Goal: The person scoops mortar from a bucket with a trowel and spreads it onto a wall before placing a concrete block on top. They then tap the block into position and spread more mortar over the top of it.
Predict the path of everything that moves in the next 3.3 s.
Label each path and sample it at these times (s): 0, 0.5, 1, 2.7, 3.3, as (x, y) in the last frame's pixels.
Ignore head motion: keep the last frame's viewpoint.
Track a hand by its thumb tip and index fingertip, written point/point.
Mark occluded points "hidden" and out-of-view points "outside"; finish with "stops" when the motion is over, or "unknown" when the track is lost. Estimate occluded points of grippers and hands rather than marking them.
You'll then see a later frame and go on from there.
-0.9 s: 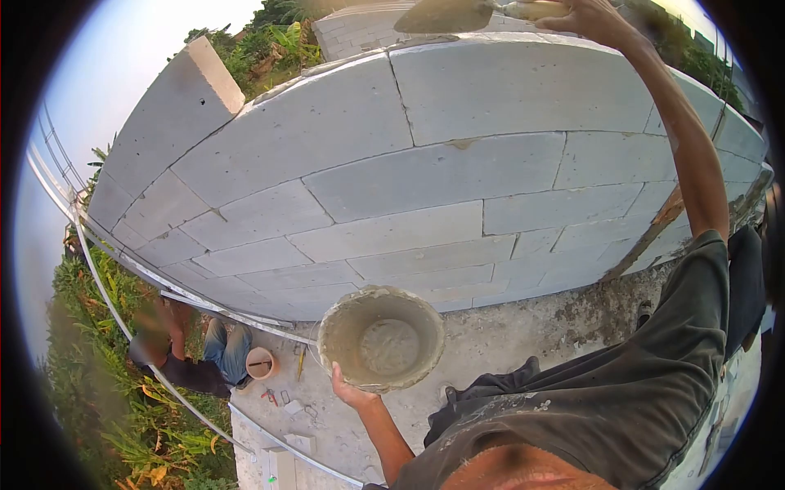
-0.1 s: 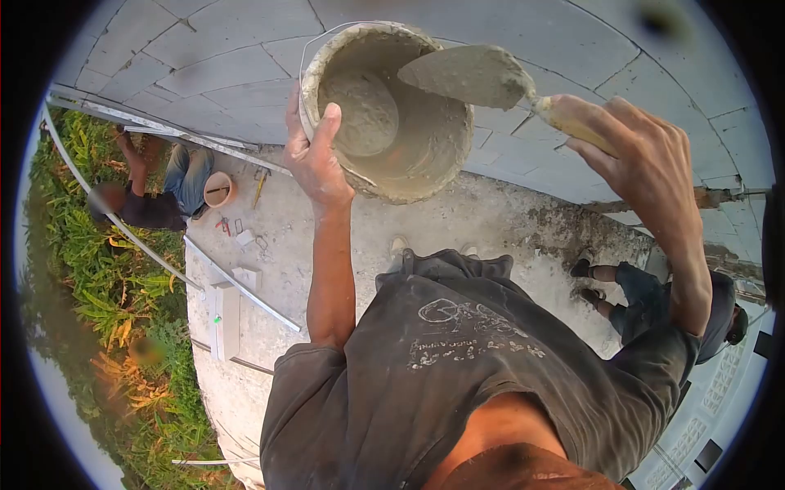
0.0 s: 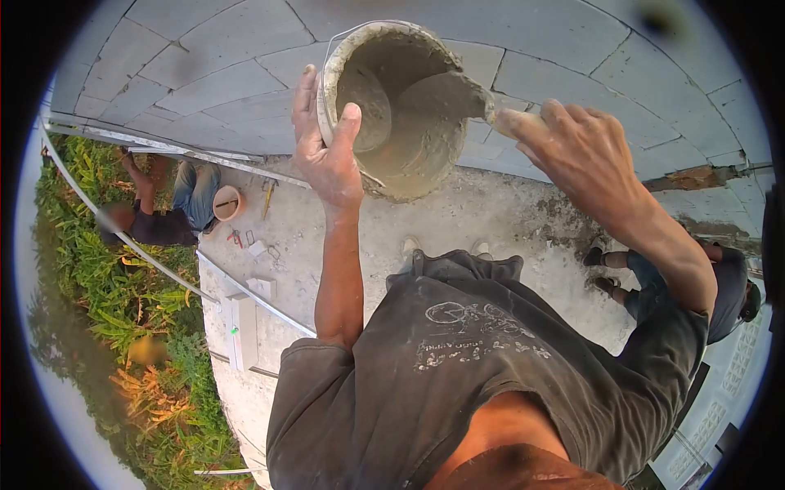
mortar-coated bucket: (392, 110) (414, 118) (556, 80) (344, 167) (431, 98)
trowel with pale handle: (469, 99) (437, 174) (649, 60) hidden outside
left hand: (347, 110)/(327, 80) (359, 114)/(342, 81) (465, 54)/(481, 39) (276, 200)/(284, 174) (358, 94)/(355, 71)
right hand: (535, 139)/(518, 110) (498, 199)/(492, 170) (723, 125)/(693, 96) unknown

